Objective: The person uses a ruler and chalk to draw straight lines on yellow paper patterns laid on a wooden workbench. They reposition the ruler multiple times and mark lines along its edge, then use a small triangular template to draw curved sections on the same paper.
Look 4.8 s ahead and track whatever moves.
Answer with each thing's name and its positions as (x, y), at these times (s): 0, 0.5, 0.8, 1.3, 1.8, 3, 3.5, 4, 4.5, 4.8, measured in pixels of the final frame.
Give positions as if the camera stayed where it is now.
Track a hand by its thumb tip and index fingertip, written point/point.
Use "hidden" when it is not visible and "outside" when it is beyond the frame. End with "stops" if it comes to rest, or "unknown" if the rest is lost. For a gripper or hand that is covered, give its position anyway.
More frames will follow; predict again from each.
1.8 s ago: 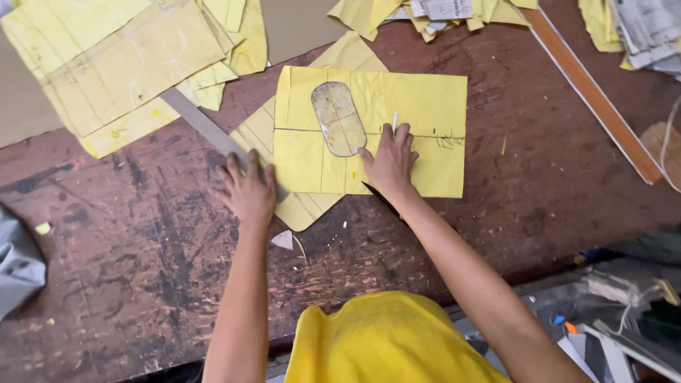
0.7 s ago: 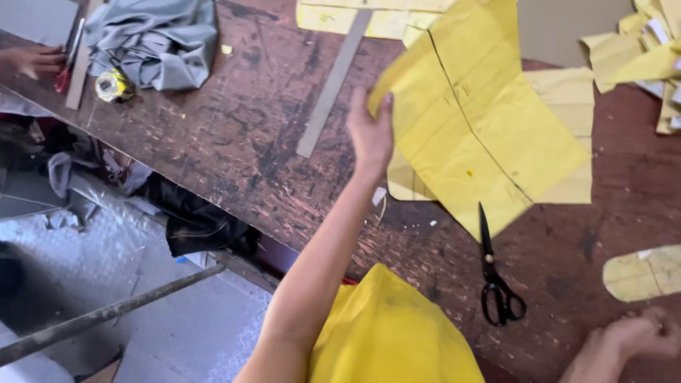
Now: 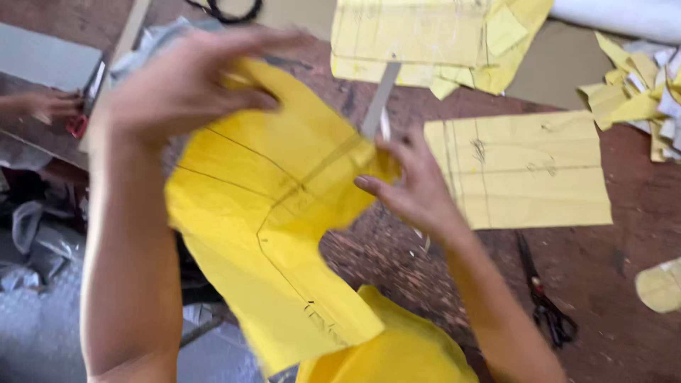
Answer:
bright yellow paper pattern: (271, 207) (302, 115) (307, 144) (291, 156) stops
long gray ruler strip: (378, 104) (378, 104) (378, 104) (377, 101) (368, 84) (348, 184) (350, 190) stops
white chalk pencil: (385, 128) (365, 191) (359, 211) (388, 106) (391, 95) (361, 196) (354, 234) (351, 234) stops
left hand: (273, 103)/(298, 39) (289, 123)/(306, 94) (294, 170)/(294, 145) (298, 183)/(292, 154) (308, 192)/(310, 157) (336, 174)/(337, 147) (354, 168)/(358, 145) (354, 167)/(356, 143) (353, 171)/(356, 145) (351, 172)/(356, 146)
right hand: (363, 181)/(379, 144) (355, 161)/(357, 159) (349, 209)/(354, 210) (359, 122)/(381, 107) (372, 111)/(381, 103) (345, 201)/(352, 194) (328, 237)/(346, 228) (325, 240)/(343, 227) stops

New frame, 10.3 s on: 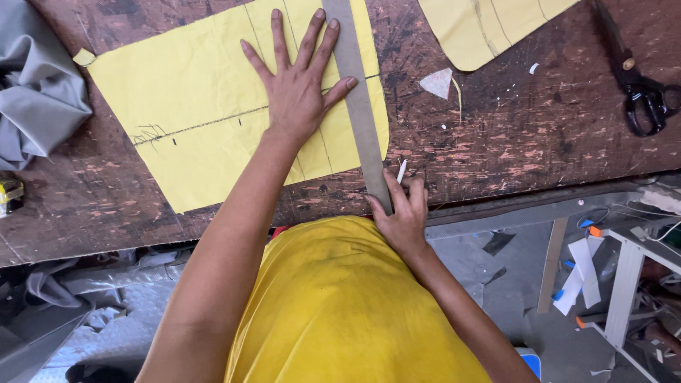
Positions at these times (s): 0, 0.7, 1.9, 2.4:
white chalk pencil: (401, 172) (404, 177) (373, 97) outside
left hand: (358, 84)/(334, 25) (360, 87)/(338, 28) (349, 125)/(331, 21) (348, 127)/(334, 25)
right hand: (370, 201)/(387, 174) (371, 203)/(388, 176) (374, 108)/(376, 88) (363, 11)/outside

